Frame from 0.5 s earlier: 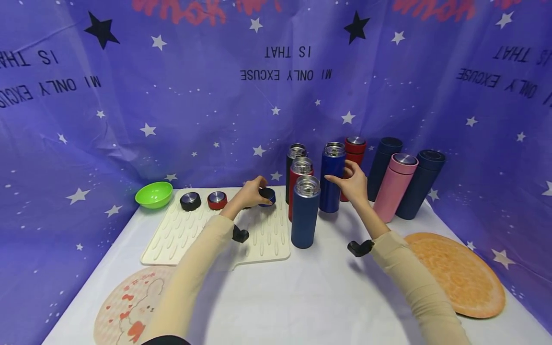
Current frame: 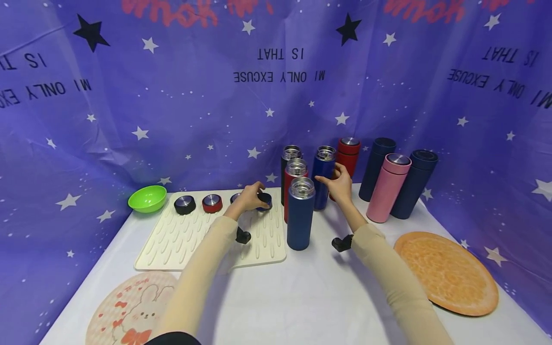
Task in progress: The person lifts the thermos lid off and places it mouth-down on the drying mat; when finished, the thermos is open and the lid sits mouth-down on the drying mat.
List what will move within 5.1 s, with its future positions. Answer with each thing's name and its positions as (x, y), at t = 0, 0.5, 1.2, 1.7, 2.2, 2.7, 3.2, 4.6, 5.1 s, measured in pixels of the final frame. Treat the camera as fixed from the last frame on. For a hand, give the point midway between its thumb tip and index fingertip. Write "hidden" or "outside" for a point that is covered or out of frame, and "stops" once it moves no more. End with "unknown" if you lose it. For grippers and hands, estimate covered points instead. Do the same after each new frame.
red thermos body: (345, 167) (345, 167) (345, 167) (345, 167) (345, 167) (345, 167) (325, 178) hidden (307, 233)
red thermos lid: (349, 146) (349, 146) (349, 146) (349, 146) (349, 146) (349, 146) (346, 146) (355, 150) (345, 165)
left hand: (265, 197) (266, 198) (262, 198) (254, 216) (225, 238) (206, 242) (201, 248) stops
right hand: (323, 169) (320, 169) (320, 171) (331, 176) (345, 171) (350, 165) (345, 165) (354, 176) (345, 195)

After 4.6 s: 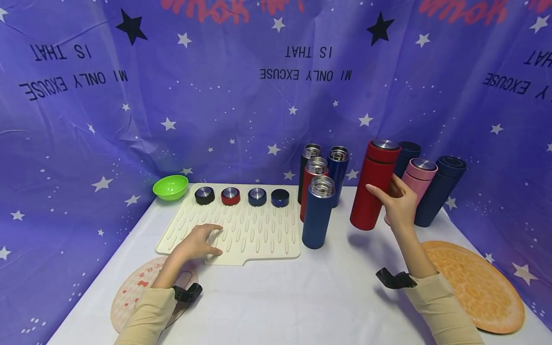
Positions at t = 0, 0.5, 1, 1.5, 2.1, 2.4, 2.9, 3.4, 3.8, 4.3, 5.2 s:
red thermos body: (372, 194) (364, 212) (335, 234) (319, 244) (310, 250) (312, 254) (313, 254) (303, 250) (303, 250) (315, 259) (318, 258)
red thermos lid: (383, 151) (373, 164) (328, 194) (298, 210) (273, 227) (273, 233) (273, 234) (271, 232) (269, 234) (272, 239) (274, 240)
left hand: (220, 241) (220, 242) (221, 238) (245, 219) (273, 229) (276, 235) (275, 237) (274, 233) (275, 234) (274, 243) (276, 242)
right hand: (377, 178) (367, 197) (336, 220) (312, 233) (294, 243) (294, 248) (295, 250) (293, 252) (293, 252) (297, 251) (299, 251)

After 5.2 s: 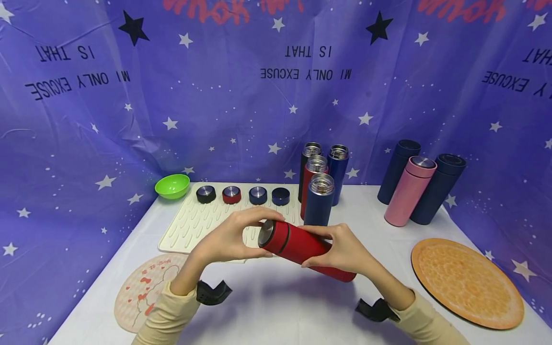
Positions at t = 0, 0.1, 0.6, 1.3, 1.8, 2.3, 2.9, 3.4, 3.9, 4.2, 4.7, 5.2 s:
red thermos body: (317, 254) (317, 254) (307, 242) (317, 248) (323, 254) (309, 243) (321, 253) (323, 254) (313, 241) (319, 243) (327, 238) (351, 228)
red thermos lid: (273, 236) (274, 236) (273, 231) (276, 232) (278, 236) (275, 230) (276, 235) (277, 237) (271, 226) (268, 223) (251, 214) (221, 212)
left hand: (276, 238) (276, 239) (276, 232) (277, 233) (279, 239) (277, 232) (280, 238) (279, 240) (275, 228) (271, 223) (252, 216) (223, 213)
right hand: (299, 247) (299, 247) (300, 246) (302, 247) (304, 247) (302, 246) (303, 248) (304, 247) (306, 243) (308, 242) (321, 232) (352, 218)

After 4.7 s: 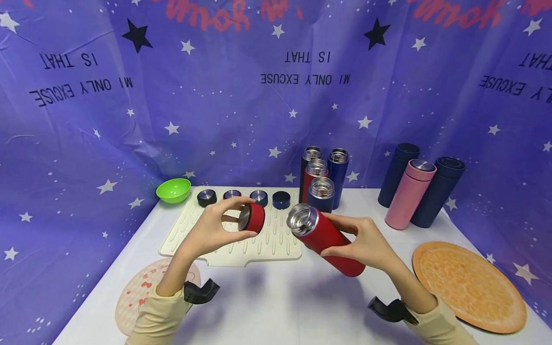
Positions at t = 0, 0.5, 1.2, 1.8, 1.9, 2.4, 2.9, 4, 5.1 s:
red thermos body: (327, 241) (350, 230) (359, 206) (348, 197) (347, 196) (342, 194) stops
red thermos lid: (251, 218) (221, 216) (201, 214) (197, 214) stops
left hand: (253, 219) (223, 217) (204, 214) (198, 212) (197, 213) (197, 214) (196, 213) (221, 236) unknown
right hand: (321, 235) (352, 221) (366, 196) (356, 188) (354, 188) (347, 186) (347, 189) (389, 189) (421, 186)

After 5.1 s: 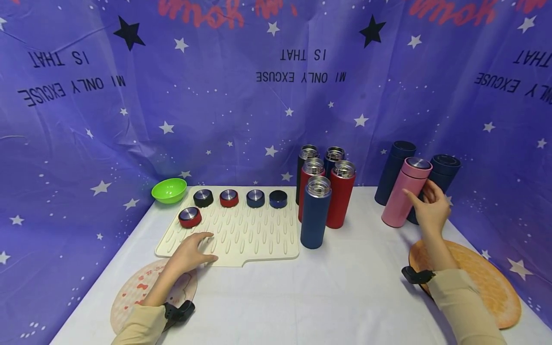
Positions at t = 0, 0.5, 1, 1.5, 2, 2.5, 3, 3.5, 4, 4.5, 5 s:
pink thermos body: (405, 197) (405, 198) (402, 200) (394, 205) (380, 217) (358, 230) (339, 240) (323, 241) (311, 243) (304, 247) (313, 252)
pink thermos lid: (417, 168) (417, 167) (415, 169) (405, 169) (386, 176) (358, 191) (333, 198) (299, 207) (281, 228) (273, 239) (270, 237)
right hand: (417, 184) (411, 184) (409, 184) (403, 188) (387, 199) (363, 213) (342, 220) (314, 226) (299, 241) (293, 249) (300, 249)

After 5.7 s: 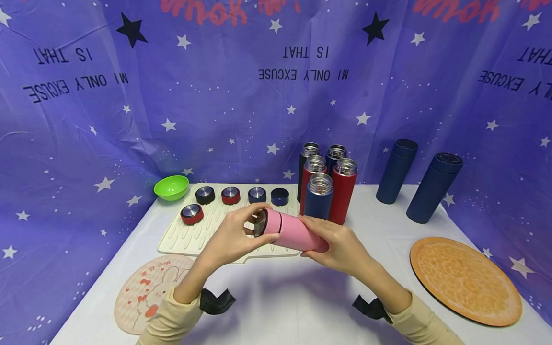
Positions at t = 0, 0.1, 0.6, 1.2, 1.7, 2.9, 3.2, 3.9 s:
left hand: (274, 225) (274, 226) (275, 236) (273, 226) (275, 237) (275, 229) stops

